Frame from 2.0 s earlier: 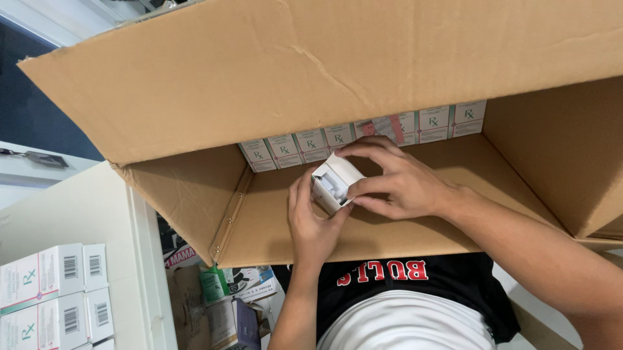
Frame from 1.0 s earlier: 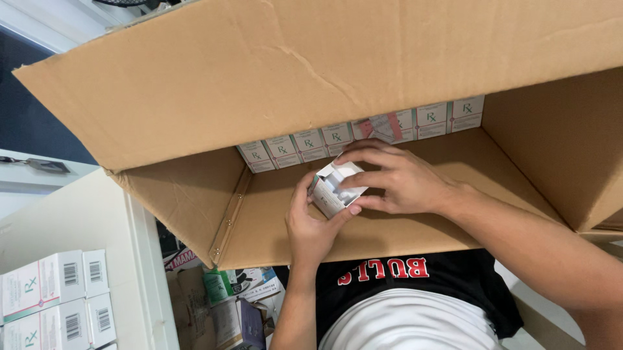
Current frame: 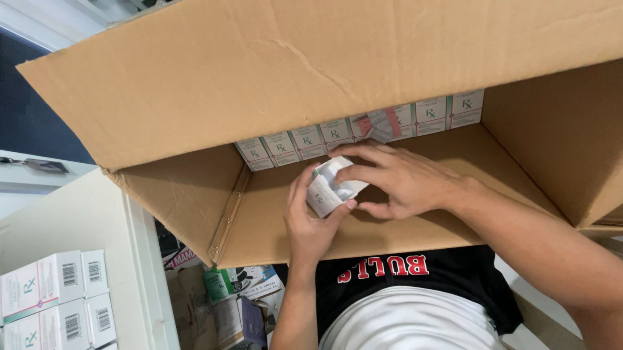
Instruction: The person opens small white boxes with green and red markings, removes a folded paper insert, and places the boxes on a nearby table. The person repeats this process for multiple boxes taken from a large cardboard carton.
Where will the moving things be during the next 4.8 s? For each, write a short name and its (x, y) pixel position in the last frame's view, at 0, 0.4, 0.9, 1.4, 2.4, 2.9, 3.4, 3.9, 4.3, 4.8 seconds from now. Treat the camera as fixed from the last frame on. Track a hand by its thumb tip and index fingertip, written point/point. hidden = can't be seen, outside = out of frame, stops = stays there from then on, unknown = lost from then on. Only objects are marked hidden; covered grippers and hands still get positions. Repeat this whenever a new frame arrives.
small white Rx box with green and red markings: (333, 187) (339, 200) (347, 212) (353, 214) (349, 209) (347, 208) (348, 210) (352, 222) (349, 218) (341, 202)
white plastic tray with folded paper insert: (337, 179) (355, 197) (361, 211) (352, 206) (353, 195) (355, 189) (360, 193) (370, 185) (372, 183) (377, 155)
left hand: (356, 205)/(321, 167) (359, 216)/(335, 173) (356, 230)/(352, 183) (343, 219)/(348, 183) (354, 216)/(352, 187) (349, 213)/(346, 182) (346, 213)/(341, 185) (348, 236)/(343, 199) (354, 241)/(349, 188) (358, 213)/(320, 178)
right hand: (361, 212)/(339, 180) (371, 209)/(347, 199) (371, 223)/(368, 207) (368, 219)/(361, 199) (355, 206)/(349, 188) (363, 192)/(360, 174) (360, 212)/(340, 184) (372, 198)/(355, 168) (381, 193)/(364, 168) (374, 150)/(372, 127)

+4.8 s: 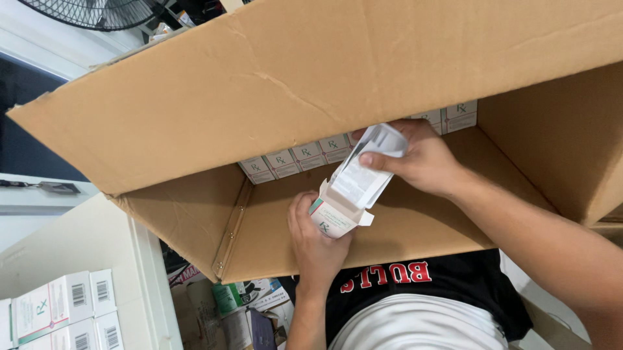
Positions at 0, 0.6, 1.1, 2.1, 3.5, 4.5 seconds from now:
small white Rx box with green and red markings: (337, 214) (338, 214) (335, 216) (332, 209) (351, 218) (355, 219)
white plastic tray with folded paper insert: (368, 165) (358, 179) (349, 189) (332, 204) hidden hidden
left hand: (355, 223)/(314, 192) (358, 220)/(315, 190) (362, 221)/(312, 192) (358, 220)/(314, 191) (335, 220)/(328, 202) (331, 218)/(328, 203)
right hand: (363, 161)/(360, 139) (351, 182)/(347, 154) (348, 200)/(333, 167) (354, 209)/(344, 200) (349, 202)/(349, 196) (358, 212)/(349, 201)

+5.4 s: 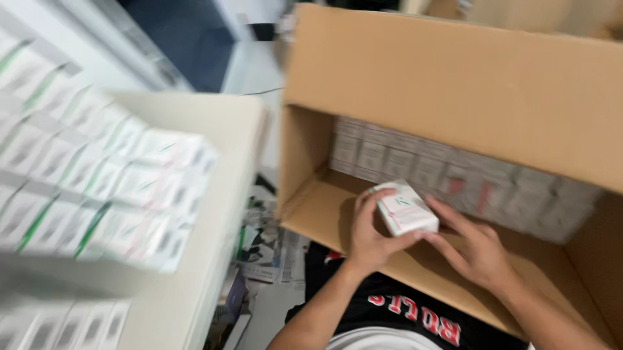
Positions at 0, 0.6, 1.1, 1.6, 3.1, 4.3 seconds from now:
small white Rx box with green and red markings: (404, 209) (159, 130) (171, 137) (197, 137) hidden hidden
left hand: (423, 238)/(394, 188) (204, 134)/(141, 120) (205, 141)/(152, 130) (462, 180)/(470, 159) (469, 215)/(478, 192) (471, 210)/(475, 184)
right hand: (428, 244)/(431, 200) (400, 281)/(386, 246) (400, 281)/(386, 246) (422, 250)/(413, 234) (528, 178)/(546, 166) (557, 164)/(587, 153)

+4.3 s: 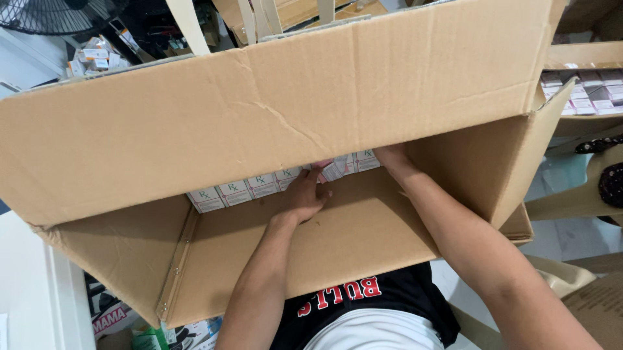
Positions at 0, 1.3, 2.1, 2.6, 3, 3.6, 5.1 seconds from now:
small white Rx box with green and red markings: hidden hidden (328, 177) (327, 179) (325, 182) (324, 180) (314, 176)
left hand: (329, 193)/(320, 168) (328, 180)/(314, 160) (336, 194)/(316, 155) (325, 195)/(317, 158) (328, 199)/(321, 166) (330, 195)/(318, 162) (327, 182)/(306, 155)
right hand: (362, 121)/(376, 101) (359, 141)/(365, 120) (335, 168)/(337, 155) (336, 180)/(336, 164) (339, 184)/(332, 160) (340, 166)/(339, 157) (337, 169)/(335, 153)

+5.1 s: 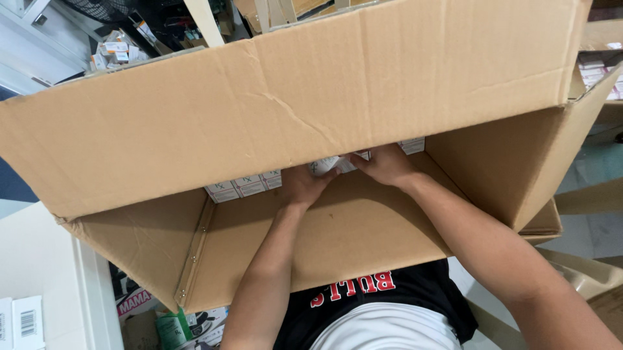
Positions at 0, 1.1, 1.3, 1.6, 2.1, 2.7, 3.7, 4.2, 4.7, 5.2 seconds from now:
small white Rx box with green and red markings: (326, 165) (329, 167) (328, 168) (333, 168) (336, 185) (320, 258) (314, 224) (312, 229) (311, 234) (307, 236)
white plastic tray with folded paper insert: hidden hidden hidden hidden hidden (317, 240) (314, 206) (315, 202) (315, 215) (315, 212)
left hand: (340, 171)/(318, 143) (347, 176)/(326, 147) (343, 173)/(329, 149) (341, 183)/(326, 147) (336, 210)/(325, 159) (330, 273)/(301, 238) (329, 231)/(293, 202) (330, 231)/(291, 205) (331, 234)/(306, 225) (326, 234)/(288, 217)
right hand: (350, 158)/(348, 142) (346, 166)/(348, 143) (349, 156)/(349, 138) (350, 163)/(345, 153) (339, 172)/(337, 161) (321, 238)/(324, 228) (322, 223)/(330, 217) (322, 201)/(333, 210) (321, 208)/(331, 211) (322, 216)/(329, 212)

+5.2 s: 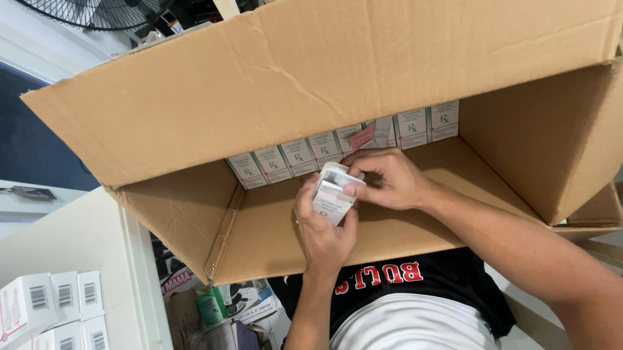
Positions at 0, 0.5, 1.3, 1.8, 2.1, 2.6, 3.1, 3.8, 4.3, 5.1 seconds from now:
small white Rx box with green and red markings: (332, 204) (340, 210) (345, 212) (350, 210) (349, 210) (349, 213) (349, 214) (349, 213) (350, 213) (327, 217)
white plastic tray with folded paper insert: (340, 182) (333, 196) hidden hidden hidden hidden hidden hidden hidden hidden
left hand: (351, 204)/(314, 185) (366, 210)/(313, 182) (363, 210)/(326, 194) (344, 198)/(313, 184) (331, 196)/(323, 181) (330, 197)/(325, 185) (328, 195)/(324, 186) (328, 195)/(325, 188) (327, 196)/(325, 187) (354, 256)/(310, 195)
right hand: (346, 185)/(354, 183) (346, 201)/(340, 178) (354, 192)/(329, 166) (355, 187)/(342, 177) (354, 193)/(344, 180) (352, 186)/(345, 183) (353, 188)/(346, 184) (354, 185)/(348, 183) (353, 191)/(351, 187) (345, 193)/(343, 172)

